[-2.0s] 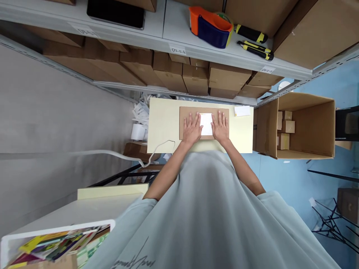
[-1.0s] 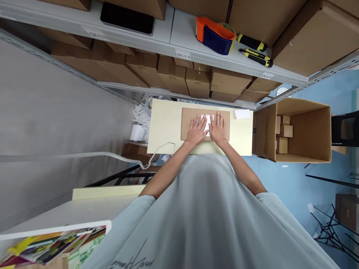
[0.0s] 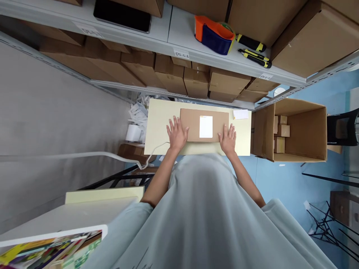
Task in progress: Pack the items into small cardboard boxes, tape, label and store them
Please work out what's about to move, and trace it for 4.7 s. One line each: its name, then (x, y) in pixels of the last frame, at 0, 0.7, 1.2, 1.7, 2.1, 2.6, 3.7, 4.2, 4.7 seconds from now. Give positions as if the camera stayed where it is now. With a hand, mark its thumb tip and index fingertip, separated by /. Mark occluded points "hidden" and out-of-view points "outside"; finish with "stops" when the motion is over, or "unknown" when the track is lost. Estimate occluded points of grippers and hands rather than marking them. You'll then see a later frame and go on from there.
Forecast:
small cardboard box with white label: (204, 126) (203, 127) (206, 132) (249, 166) (283, 205) (309, 205) (278, 140) (260, 139) (257, 136)
left hand: (188, 127)/(179, 118) (181, 134)/(183, 131) (181, 136)/(185, 134) (225, 161)/(223, 147) (264, 199)/(261, 183) (289, 210)/(286, 190) (271, 142)/(263, 138) (255, 141)/(248, 138) (253, 139)/(248, 134)
right hand: (219, 133)/(225, 125) (221, 140)/(220, 136) (224, 156)/(232, 147) (261, 194)/(265, 183) (291, 228)/(291, 218) (317, 227)/(321, 227) (288, 139)/(286, 139) unknown

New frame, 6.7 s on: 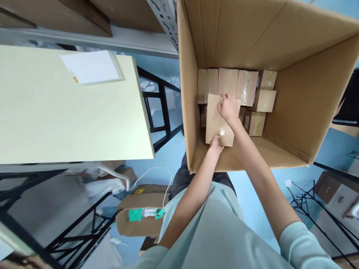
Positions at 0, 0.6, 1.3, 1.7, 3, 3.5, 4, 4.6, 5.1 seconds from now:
small cardboard box with white label: (222, 121) (210, 123) (210, 122) (211, 120) hidden (216, 116) stops
right hand: (219, 104)/(220, 97) (206, 112)/(205, 99) (207, 113)/(206, 98) (209, 109)/(208, 96) unknown

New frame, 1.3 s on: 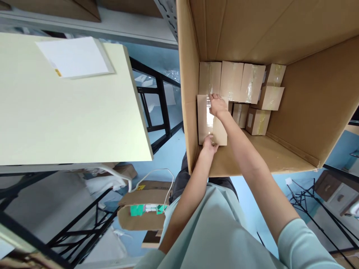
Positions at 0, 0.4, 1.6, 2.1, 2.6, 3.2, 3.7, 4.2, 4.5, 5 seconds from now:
small cardboard box with white label: (213, 120) (214, 118) hidden (220, 112) (230, 150) stops

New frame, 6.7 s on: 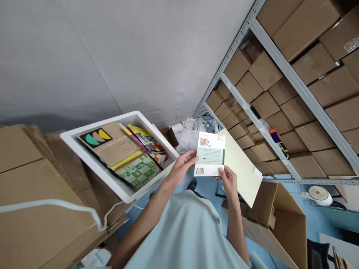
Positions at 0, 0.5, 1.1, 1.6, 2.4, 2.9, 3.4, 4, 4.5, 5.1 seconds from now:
green and white paperback book: (210, 155) (232, 151) (257, 151) (253, 147) (255, 146) (251, 144) (248, 146) (253, 145) (253, 143) (252, 142)
left hand: (199, 157)/(200, 154) (239, 152)/(235, 149) (263, 159)/(265, 154) (256, 140)/(251, 142) (253, 137)/(251, 138) (251, 136)/(251, 133) (249, 137)/(245, 140) (252, 135)/(249, 138) (255, 136)/(251, 137) (252, 138)/(250, 136)
right hand: (219, 167)/(215, 167) (243, 160)/(237, 157) (266, 154)/(260, 152) (264, 149)/(259, 147) (263, 147)/(261, 146) (260, 148)/(260, 149) (257, 149)/(253, 151) (260, 148)/(255, 149) (261, 148)/(258, 148) (260, 142)/(256, 143)

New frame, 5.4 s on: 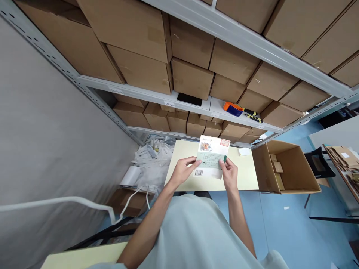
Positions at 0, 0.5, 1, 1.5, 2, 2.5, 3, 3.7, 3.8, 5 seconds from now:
green and white paperback book: (212, 157) (216, 149) (216, 161) (212, 166) (211, 160) (213, 158) (206, 152) (209, 158) (208, 156) (194, 165)
left hand: (203, 160)/(202, 164) (208, 161)/(210, 159) (203, 159)/(203, 156) (199, 160)/(203, 160) (196, 161)/(199, 156) (196, 155)/(198, 155) (201, 163)/(197, 169) (201, 163)/(202, 161) (200, 161)/(201, 158) (184, 163)/(183, 163)
right hand: (220, 159)/(216, 157) (207, 164)/(211, 154) (227, 164)/(221, 161) (224, 168)/(220, 164) (225, 163)/(221, 159) (223, 160)/(217, 162) (207, 162)/(209, 156) (215, 161)/(213, 157) (214, 161)/(215, 156) (199, 161)/(199, 163)

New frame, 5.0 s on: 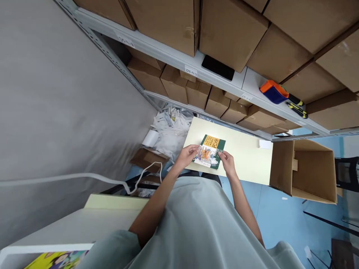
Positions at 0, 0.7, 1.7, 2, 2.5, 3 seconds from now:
green and white paperback book: (210, 152) (199, 132) stops
left hand: (201, 150)/(199, 148) (192, 136)/(191, 132) (183, 160)/(180, 153) (190, 166)/(185, 159) (182, 183)/(175, 176) (159, 173)/(154, 169)

